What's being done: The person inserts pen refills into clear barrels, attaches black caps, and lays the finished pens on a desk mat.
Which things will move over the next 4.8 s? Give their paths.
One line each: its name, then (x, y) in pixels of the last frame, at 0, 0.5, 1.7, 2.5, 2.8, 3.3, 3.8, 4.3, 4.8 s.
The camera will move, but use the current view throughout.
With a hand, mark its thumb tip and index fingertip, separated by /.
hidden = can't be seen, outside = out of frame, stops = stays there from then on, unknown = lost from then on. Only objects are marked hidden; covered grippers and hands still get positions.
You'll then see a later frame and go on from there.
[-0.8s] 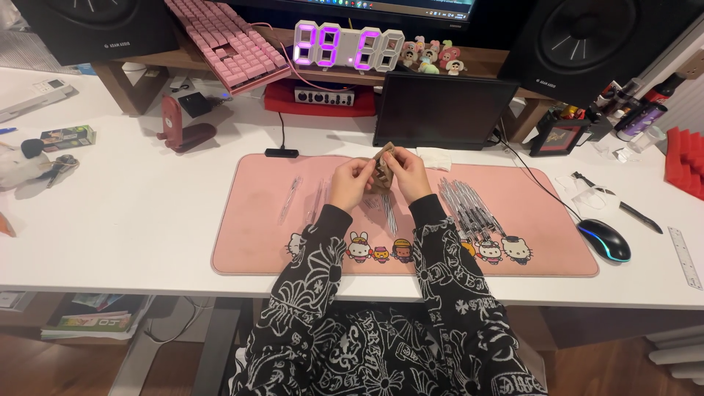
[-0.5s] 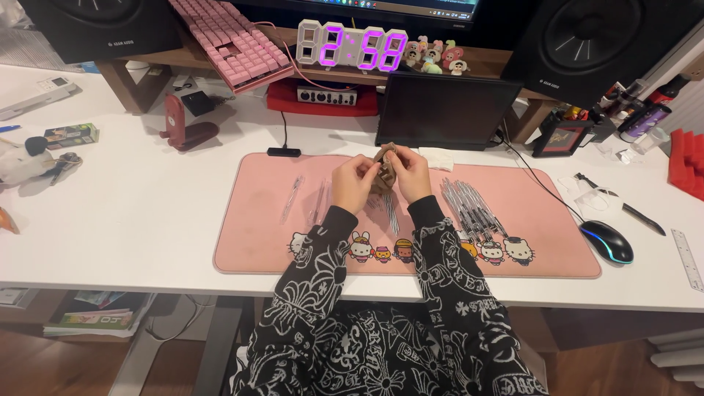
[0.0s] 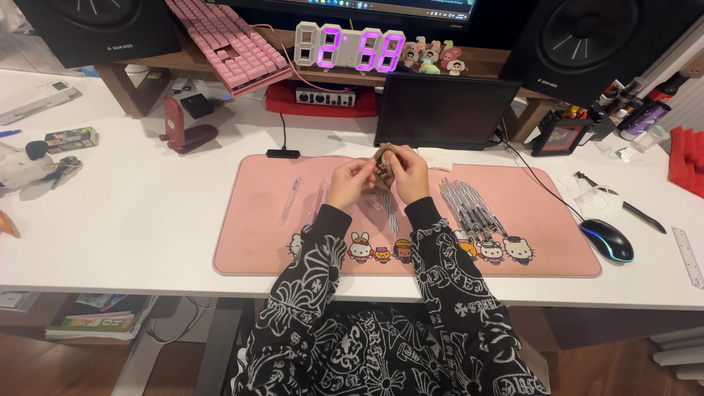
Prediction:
brown paper bag: (383, 172) (371, 174) (366, 169) stops
black pen cap: hidden (361, 151) (386, 158) (387, 158) (386, 161) (385, 161) (375, 163) stops
clear pen barrel: (290, 199) (290, 199) hidden hidden (369, 201) stops
left hand: (374, 161)/(377, 167) (354, 156)/(358, 162) (304, 183)/(294, 180) (376, 182)/(372, 174) (378, 186)/(375, 177) (378, 189)/(377, 178) (376, 182)/(374, 174) (377, 180)/(373, 172) (376, 174)/(373, 168)
right hand: (387, 152)/(382, 145) (389, 152)/(392, 141) (396, 152)/(395, 144) (396, 150)/(395, 141) (395, 150)/(394, 143) (392, 152)/(391, 143) (378, 161)/(374, 152) (374, 163)/(370, 155) (370, 166)/(368, 153)

